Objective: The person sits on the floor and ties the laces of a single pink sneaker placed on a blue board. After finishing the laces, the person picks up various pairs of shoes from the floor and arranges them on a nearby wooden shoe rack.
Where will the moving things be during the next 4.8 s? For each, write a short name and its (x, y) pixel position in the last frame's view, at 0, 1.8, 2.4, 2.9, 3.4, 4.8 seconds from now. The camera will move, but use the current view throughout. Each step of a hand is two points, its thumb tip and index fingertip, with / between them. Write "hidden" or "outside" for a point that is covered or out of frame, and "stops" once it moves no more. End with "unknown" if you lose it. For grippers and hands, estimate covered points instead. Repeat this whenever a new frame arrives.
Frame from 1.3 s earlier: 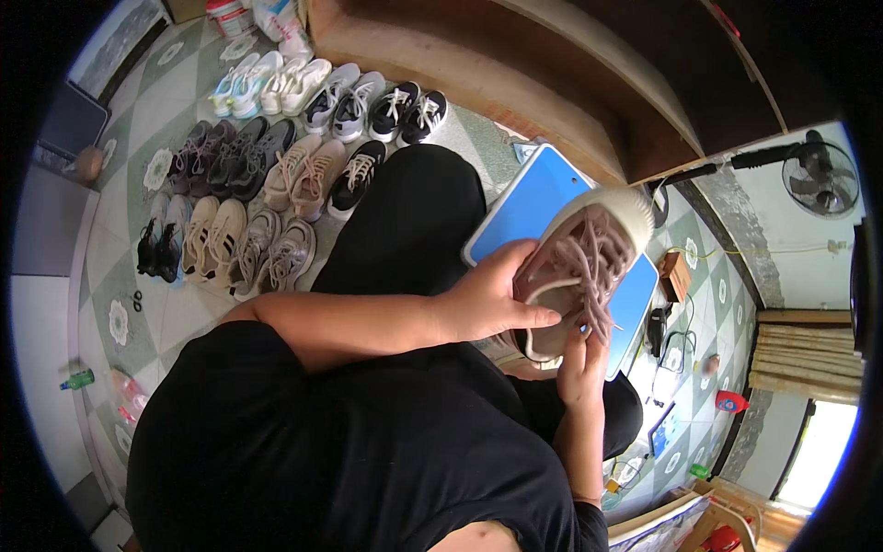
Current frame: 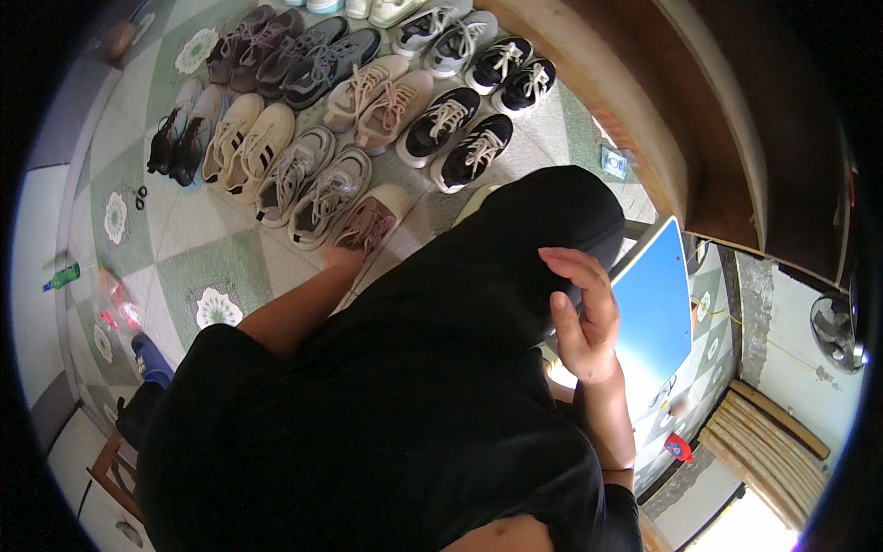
pink sneaker: hidden (542, 426) (565, 421) (672, 468) (647, 393) (636, 378)
pink shoelace: hidden hidden hidden hidden (639, 413) (659, 408)
left hand: (349, 252)/(346, 244) (634, 404)/(642, 395) (610, 431)/(619, 423) (636, 457)/(658, 440) (625, 402)/(663, 387) (647, 370)/(656, 366)
right hand: (550, 293)/(554, 261) (542, 435)/(538, 436) (573, 426)/(570, 425) (667, 500)/(676, 480) (657, 423)/(660, 416) (682, 424)/(677, 411)

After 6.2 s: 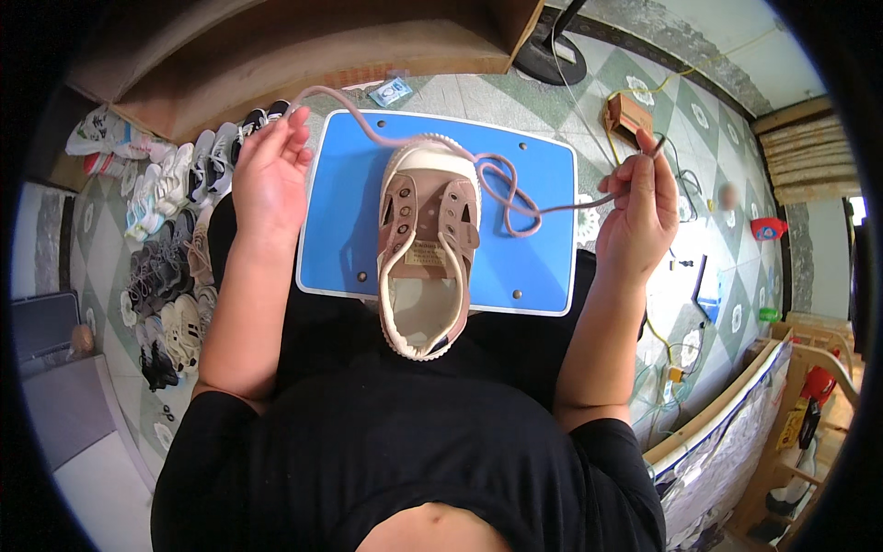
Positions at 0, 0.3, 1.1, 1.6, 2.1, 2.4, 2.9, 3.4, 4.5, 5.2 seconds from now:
pink shoelace: (486, 172) (474, 159) (462, 135) (470, 151) (492, 177) (477, 169) (474, 168) (475, 165) (471, 166) (483, 185)
left hand: (290, 122)/(291, 119) (370, 179)/(394, 166) (439, 203)/(433, 193) (441, 203)/(435, 198) (414, 207)/(409, 209) (414, 209)/(433, 206) (424, 217)/(422, 189) (386, 175)/(382, 164) (436, 278)/(420, 273) (425, 248)/(441, 219)
right hand: (629, 159)/(623, 135) (514, 189)/(510, 180) (487, 206)/(481, 191) (471, 208)/(465, 195) (438, 247)/(445, 236) (451, 216)/(446, 211) (447, 206)/(436, 210) (444, 202)/(443, 193) (449, 219)/(459, 229) (430, 282)/(433, 263)

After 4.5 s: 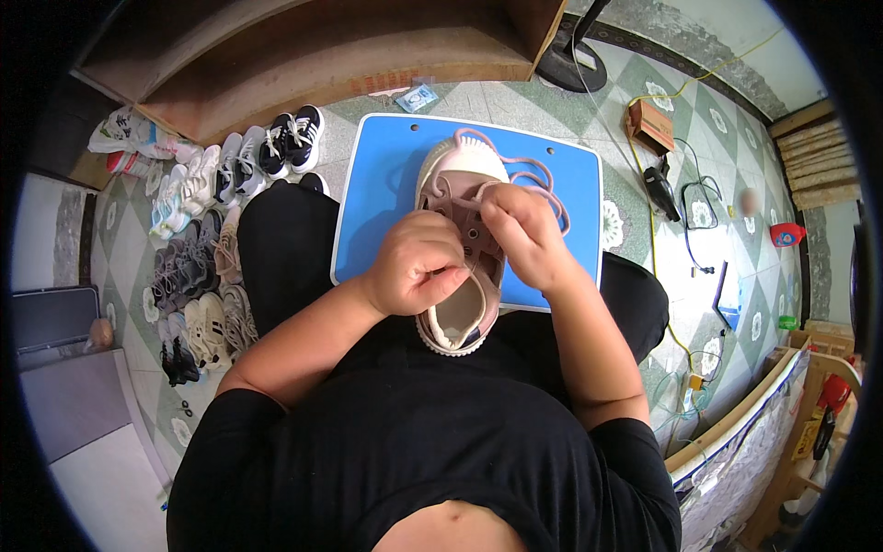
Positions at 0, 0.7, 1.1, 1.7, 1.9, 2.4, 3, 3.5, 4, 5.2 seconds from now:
pink sneaker: (459, 243) (465, 237) (470, 247) (466, 250) (465, 249) (468, 250) (466, 246) (469, 247) (465, 241) (477, 252)
pink shoelace: (504, 168) (516, 185) (501, 170) (518, 179) (516, 178) (517, 179) (512, 189) (487, 271) (460, 233) (464, 308)
left hand: (470, 275)/(453, 271) (460, 245)/(475, 218) (490, 234)/(499, 233) (481, 224)/(492, 229) (487, 234)/(497, 231) (493, 246)/(506, 230) (477, 242)/(482, 234) (486, 238)/(482, 233) (486, 295)/(477, 283) (471, 266)/(495, 257)
right hand: (483, 218)/(492, 228) (466, 276)/(469, 258) (511, 210)/(490, 185) (483, 219)/(471, 188) (484, 219)/(463, 202) (489, 222)/(466, 219) (509, 255)/(516, 250) (553, 431)/(552, 368) (468, 303)/(458, 257) (456, 408)/(487, 377)

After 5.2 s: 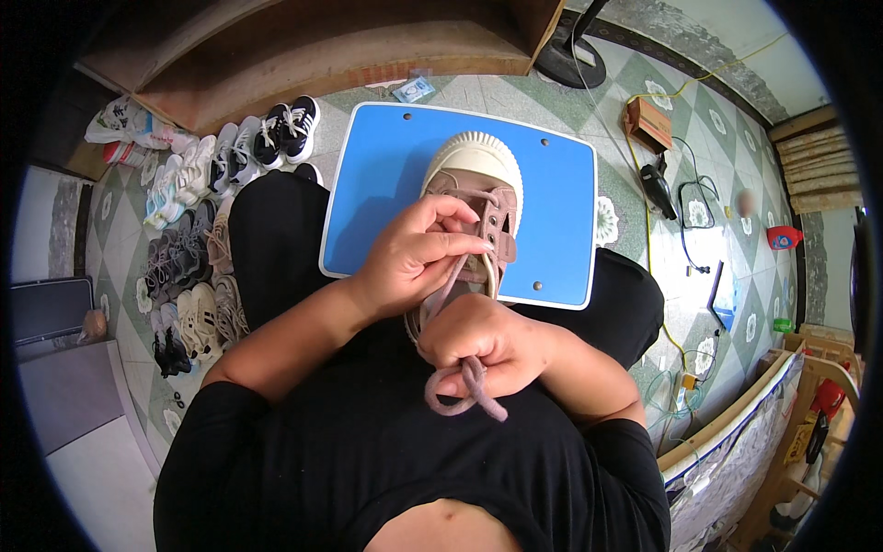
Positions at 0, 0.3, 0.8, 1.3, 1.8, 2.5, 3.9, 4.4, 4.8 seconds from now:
pink shoelace: (451, 297) (471, 254) (464, 211) (463, 220) (477, 187) (488, 191) (475, 188) stops
left hand: (461, 255)/(484, 246) (404, 200)/(423, 203) (306, 146)/(327, 148) (333, 192)/(321, 206) (389, 193)/(382, 192) (454, 214)/(454, 204) (455, 209)/(460, 197) (441, 204)/(441, 185) (433, 196)/(433, 179)
right hand: (440, 399)/(473, 368) (549, 314)/(528, 231) (680, 176)/(657, 154) (491, 261)/(500, 243) (540, 194)/(548, 182) (501, 206)/(500, 200) (488, 238)/(484, 231) stops

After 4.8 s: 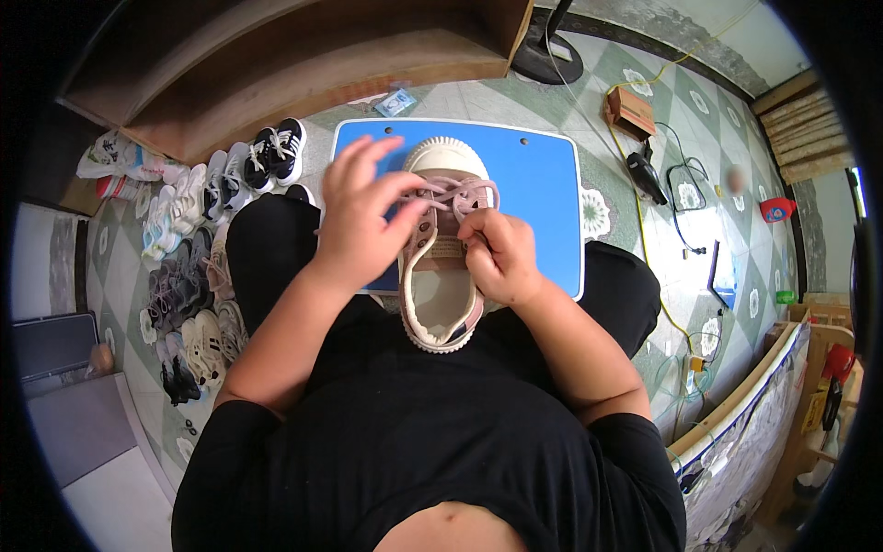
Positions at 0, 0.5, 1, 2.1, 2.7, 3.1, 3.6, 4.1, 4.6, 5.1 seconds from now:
pink sneaker: (446, 244) (443, 243) (444, 243) (444, 242) (438, 238) (436, 241) (425, 245) (432, 240) stops
pink shoelace: (454, 193) (451, 194) (451, 194) (427, 208) (427, 227) (421, 206) (446, 213) (411, 193) (405, 175) (406, 178)
left hand: (418, 205)/(416, 188) (427, 207)/(421, 190) (424, 208)/(422, 185) (428, 257)/(419, 252) (444, 343)/(464, 320) (347, 221)/(344, 220) (423, 256)/(432, 234) (403, 241)/(398, 222) (363, 179)/(367, 178) (334, 173)/(344, 169)
right hand: (474, 241)/(468, 235) (473, 239)/(468, 235) (473, 240)/(467, 235) (477, 235)/(469, 231) (484, 219)/(477, 217) (475, 223)/(468, 213) (444, 248)/(445, 232) (477, 158)/(454, 153) (474, 178)/(467, 182) (468, 187)/(463, 194)

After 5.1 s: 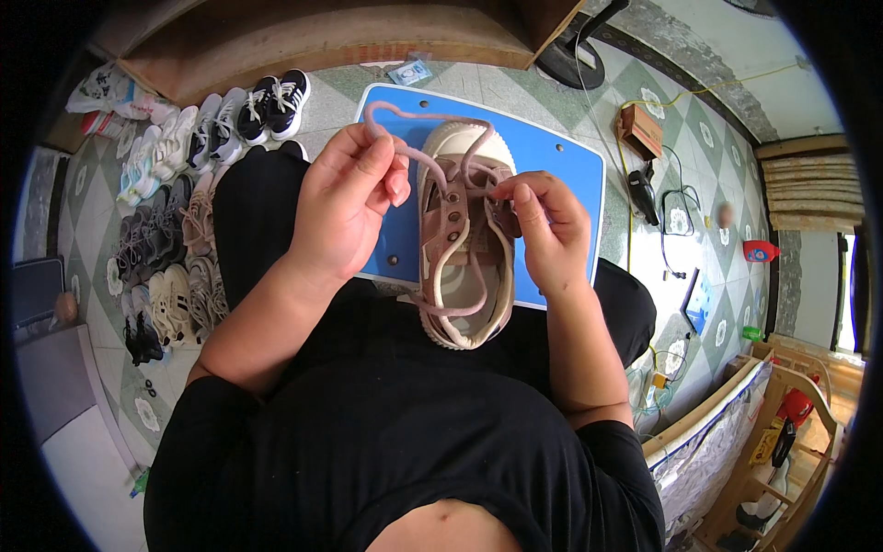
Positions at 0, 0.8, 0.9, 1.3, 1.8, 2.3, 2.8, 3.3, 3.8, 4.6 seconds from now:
pink shoelace: (455, 166) (454, 166) (454, 166) (453, 167) (453, 176) (465, 196) (473, 237) (485, 244) (487, 228) (470, 354)
left hand: (378, 143)/(390, 141) (381, 153)/(392, 148) (382, 154)/(393, 150) (396, 162)/(399, 165) (437, 215)/(431, 215) (457, 255)/(465, 244) (465, 241)/(473, 224) (438, 233)/(440, 210) (428, 234)/(451, 228) (460, 266)/(472, 254)
right hand: (513, 189)/(504, 194) (505, 190)/(503, 194) (505, 191)/(503, 193) (468, 219)/(475, 203) (463, 212)/(466, 196) (519, 236)/(515, 249) (509, 328)/(502, 281) (565, 315)/(537, 327) (530, 234)/(536, 241) (482, 362)/(481, 352)

